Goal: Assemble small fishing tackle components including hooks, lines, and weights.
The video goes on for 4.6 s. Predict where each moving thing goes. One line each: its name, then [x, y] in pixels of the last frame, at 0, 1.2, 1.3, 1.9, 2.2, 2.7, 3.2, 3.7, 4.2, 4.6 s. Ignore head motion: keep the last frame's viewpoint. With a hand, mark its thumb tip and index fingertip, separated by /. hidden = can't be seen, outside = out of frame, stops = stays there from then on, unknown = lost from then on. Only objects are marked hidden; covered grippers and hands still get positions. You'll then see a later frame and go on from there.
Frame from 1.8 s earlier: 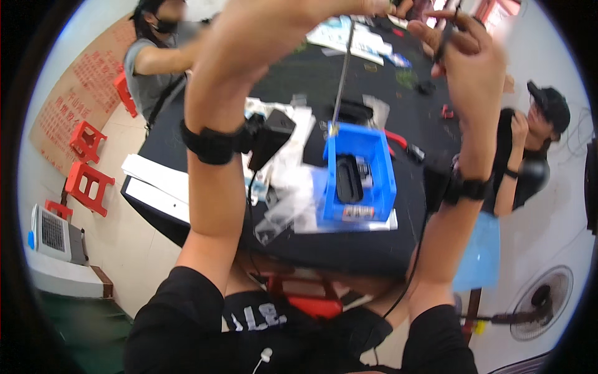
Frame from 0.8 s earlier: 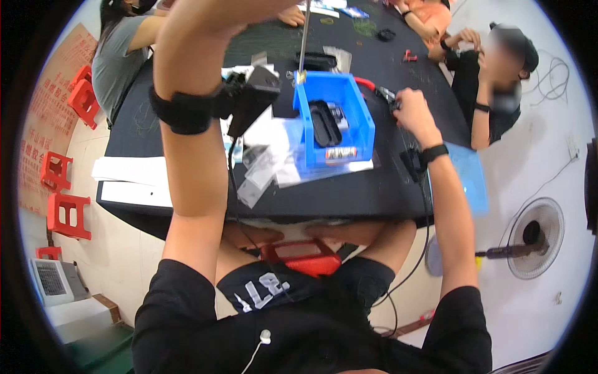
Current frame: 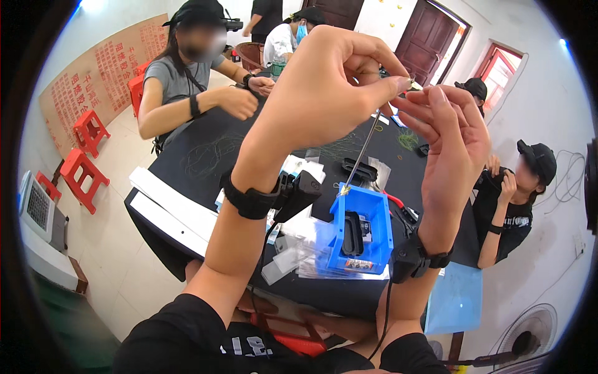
small coiled fishing line rig: [409, 87] [450, 105] [451, 105] [448, 102] [443, 100] [435, 100] [435, 100] [434, 101] [423, 90] [377, 101]
left hand: [397, 85]/[395, 80] [431, 105]/[441, 97] [432, 105]/[442, 96] [442, 105]/[439, 99] [444, 99]/[437, 102] [434, 102]/[427, 103] [428, 93]/[424, 93] [428, 95]/[424, 92] [417, 89]/[407, 87] [377, 88]/[373, 100]
right hand: [439, 88]/[426, 87] [468, 114]/[450, 107] [468, 114]/[450, 107] [461, 110]/[448, 93] [455, 107]/[444, 95] [444, 107]/[438, 99] [448, 108]/[441, 100] [443, 111]/[439, 100] [430, 105]/[426, 96] [377, 111]/[378, 104]

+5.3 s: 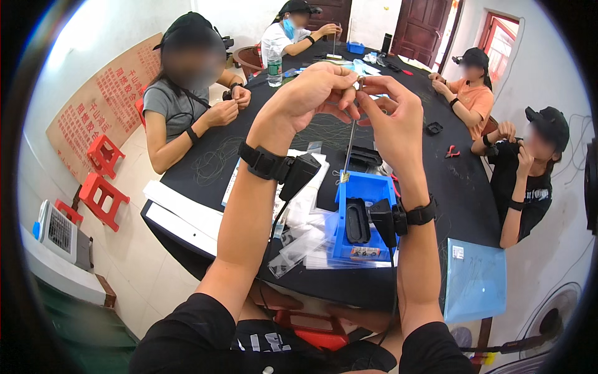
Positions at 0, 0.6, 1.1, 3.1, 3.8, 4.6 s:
small clear plastic bag: [289, 258] [289, 258] [289, 258] [275, 272] [391, 81] [362, 139]
left hand: [358, 74]/[356, 91] [353, 70]/[351, 90] [356, 77]/[354, 95] [359, 88]/[352, 104] [364, 100]/[368, 109] [373, 111]/[366, 114]
right hand: [361, 91]/[360, 81] [361, 93]/[361, 76] [361, 94]/[359, 76] [293, 290]/[284, 270] [391, 90]/[397, 84] [366, 141]/[364, 125]

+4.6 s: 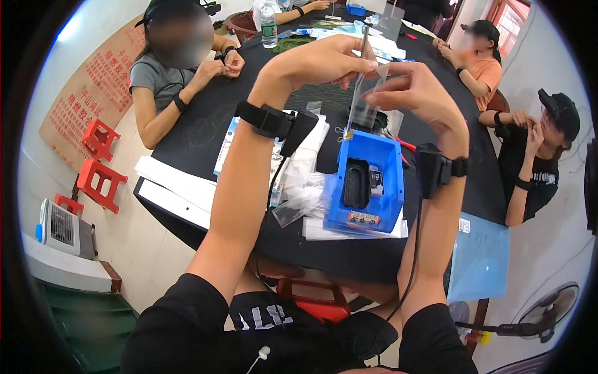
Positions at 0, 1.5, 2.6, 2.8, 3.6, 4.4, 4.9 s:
small clear plastic bag: [367, 95] [406, 27] [373, 28] [373, 27] [379, 24] [351, 79] [351, 81]
left hand: [379, 67]/[370, 71] [386, 77]/[373, 73] [338, 15]/[353, 26] [336, 14]/[351, 23] [328, 19]/[340, 31] [360, 17]/[362, 26] [361, 29]/[361, 29]
right hand: [372, 99]/[369, 83] [383, 31]/[392, 27] [368, 39]/[366, 30] [368, 38]/[367, 31] [365, 40]/[370, 37] [349, 127]/[352, 122] [350, 127]/[353, 119]

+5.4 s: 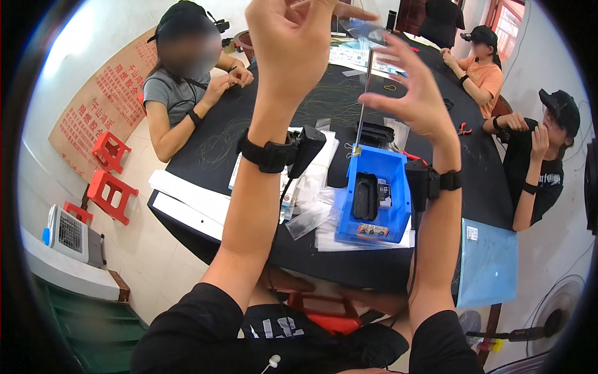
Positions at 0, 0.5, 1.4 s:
small clear plastic bag: [363, 30] [386, 94] [396, 133]
left hand: outside [431, 39]/[424, 42] [441, 53]/[424, 63]
right hand: [363, 99]/[380, 36] [459, 74]/[439, 69] [404, 138]/[405, 132]

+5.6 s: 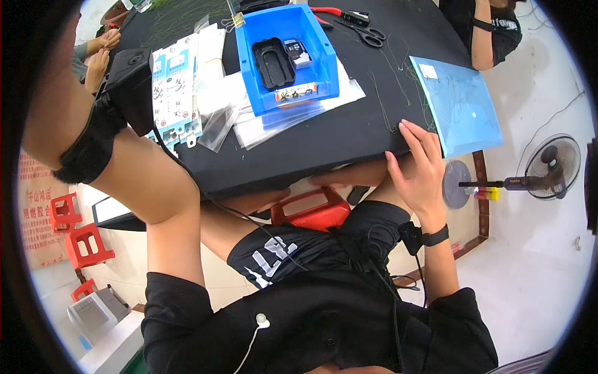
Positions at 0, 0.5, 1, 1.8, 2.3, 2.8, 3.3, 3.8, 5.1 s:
thin green fishing line strand: [380, 101] [380, 112] [390, 115] hidden hidden hidden hidden outside hidden
right hand: [394, 152]/[401, 128] [394, 153]/[396, 144] [407, 139]/[413, 136] unknown

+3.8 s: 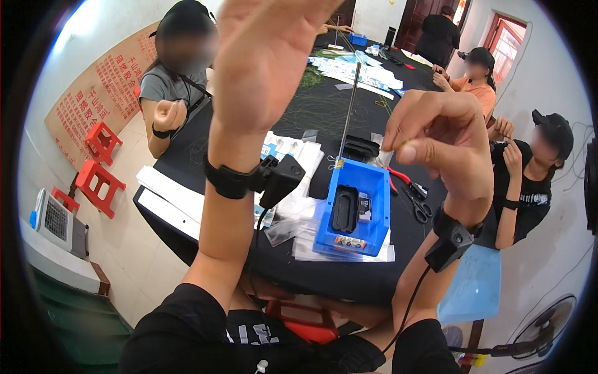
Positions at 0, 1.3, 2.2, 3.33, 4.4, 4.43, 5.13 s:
thin green fishing line strand: [402, 143] [408, 74] [424, 84] [413, 87] hidden hidden [281, 222]
left hand: outside outside [405, 78]/[422, 75] [389, 73]/[408, 70] [498, 135]/[500, 132] [503, 143]/[506, 139] [273, 229]/[276, 225]
right hand: [398, 150]/[401, 138] [420, 82]/[409, 79] [421, 87]/[406, 89] [417, 101]/[400, 91] [433, 188]/[433, 185] [430, 184]/[429, 181] [390, 160]/[398, 163]

